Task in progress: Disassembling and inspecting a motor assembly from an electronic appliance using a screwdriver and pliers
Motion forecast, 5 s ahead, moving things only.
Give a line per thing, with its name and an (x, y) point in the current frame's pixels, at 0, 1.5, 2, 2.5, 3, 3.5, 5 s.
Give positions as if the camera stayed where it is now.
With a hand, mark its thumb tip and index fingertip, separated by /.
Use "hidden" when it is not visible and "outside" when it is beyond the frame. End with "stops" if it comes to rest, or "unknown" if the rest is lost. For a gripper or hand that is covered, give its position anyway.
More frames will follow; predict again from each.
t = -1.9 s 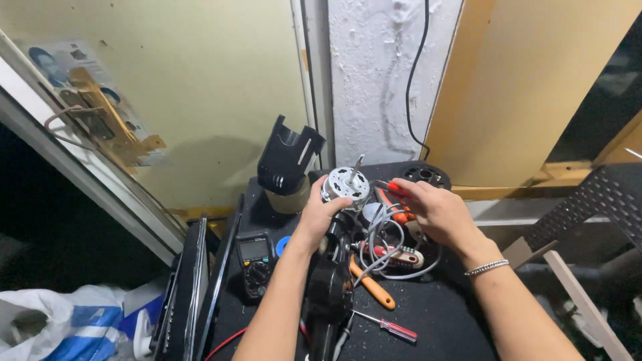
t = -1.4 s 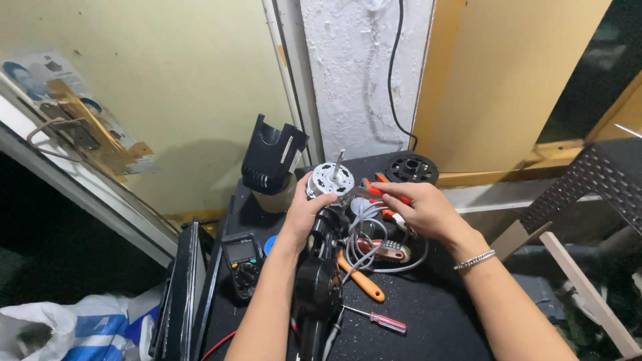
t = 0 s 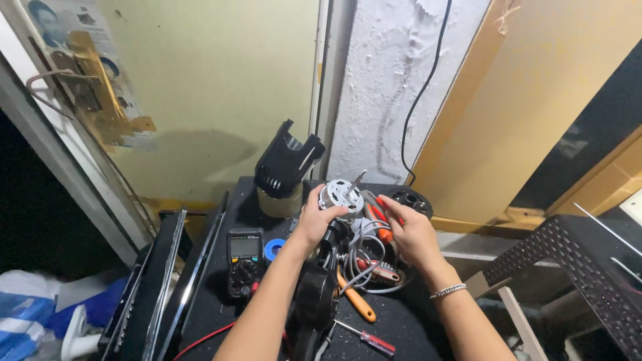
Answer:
left hand: (352, 210)/(326, 185) (353, 207)/(331, 182) (352, 209)/(330, 183) (351, 208)/(328, 183) (353, 207)/(330, 182) (352, 210)/(330, 184) (344, 198)/(329, 183)

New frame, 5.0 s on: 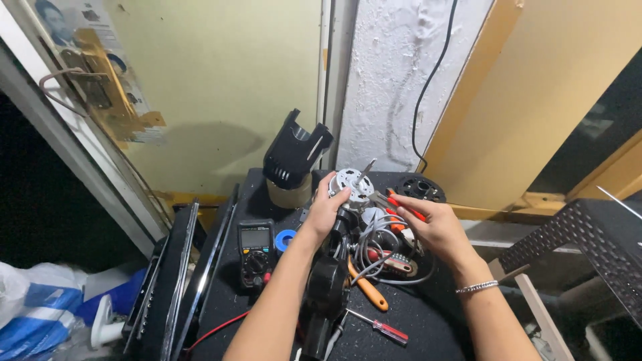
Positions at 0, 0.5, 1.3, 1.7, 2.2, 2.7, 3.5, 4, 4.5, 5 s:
silver fan motor with black neck: (352, 190) (353, 190) (362, 193) (361, 191) (360, 192) (365, 191) (347, 199) stops
red utility knife: (399, 204) (395, 207) (425, 195) (407, 193) (425, 187) (426, 192) (423, 196) (424, 195) (409, 173) (403, 177)
left hand: (355, 189)/(339, 173) (344, 180)/(337, 173) (364, 206)/(346, 179) (362, 204)/(344, 177) (360, 202)/(341, 177) (362, 201)/(343, 184) (362, 198)/(328, 194) (361, 197)/(329, 190) stops
right hand: (397, 210)/(390, 193) (395, 212)/(389, 194) (414, 202)/(425, 184) (408, 206)/(407, 186) (421, 198)/(425, 183) (420, 200)/(425, 189) (419, 204)/(420, 195) (419, 202)/(421, 191) (395, 186)/(400, 192) (389, 192)/(396, 201)

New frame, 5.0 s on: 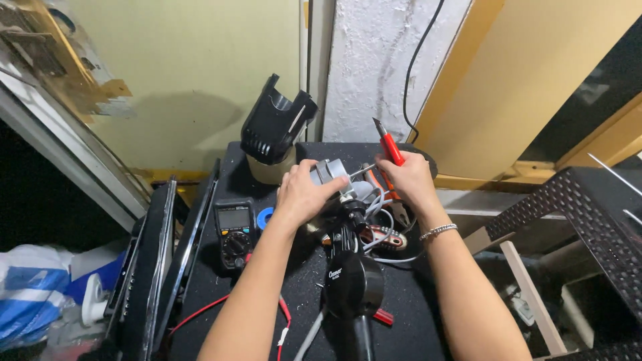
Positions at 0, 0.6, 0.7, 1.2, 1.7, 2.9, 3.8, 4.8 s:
red utility knife: (391, 148) (392, 151) (392, 151) (394, 158) (409, 178) (398, 153) (374, 201) (397, 177)
coiled gray power cord: (384, 227) (384, 227) (384, 227) (384, 227) (394, 236) (392, 262) stops
right hand: (376, 165)/(383, 175) (374, 167)/(375, 171) (376, 166)/(378, 172) (391, 165)/(397, 158) (391, 191)/(394, 190) (376, 161)/(379, 167) (370, 204)/(372, 188) (397, 181)/(391, 179)

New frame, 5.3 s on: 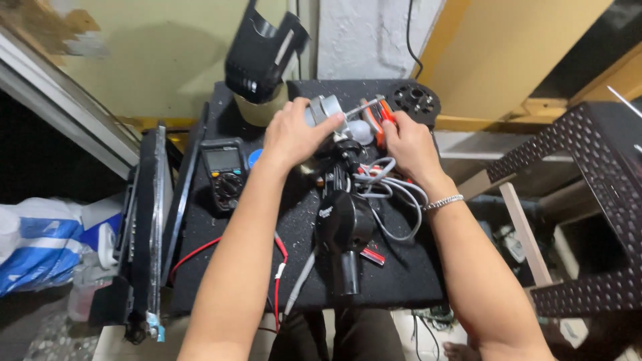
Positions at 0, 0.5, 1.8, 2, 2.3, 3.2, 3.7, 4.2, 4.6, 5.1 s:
red utility knife: (387, 112) (388, 112) (397, 105) (393, 107) (390, 109) (394, 85) (394, 89) (376, 115) (377, 121) (375, 124)
left hand: (340, 114)/(308, 106) (313, 97)/(306, 101) (304, 90)/(305, 88) (310, 88)/(300, 101) (306, 79)/(295, 112) (348, 113)/(317, 95) stops
right hand: (386, 121)/(386, 122) (386, 120)/(386, 117) (390, 108)/(394, 98) (387, 111)/(391, 99) (384, 112)/(388, 101) (377, 92)/(380, 108) (379, 96)/(376, 104) (369, 120)/(375, 122) (371, 129)/(376, 135) (371, 127)/(375, 132)

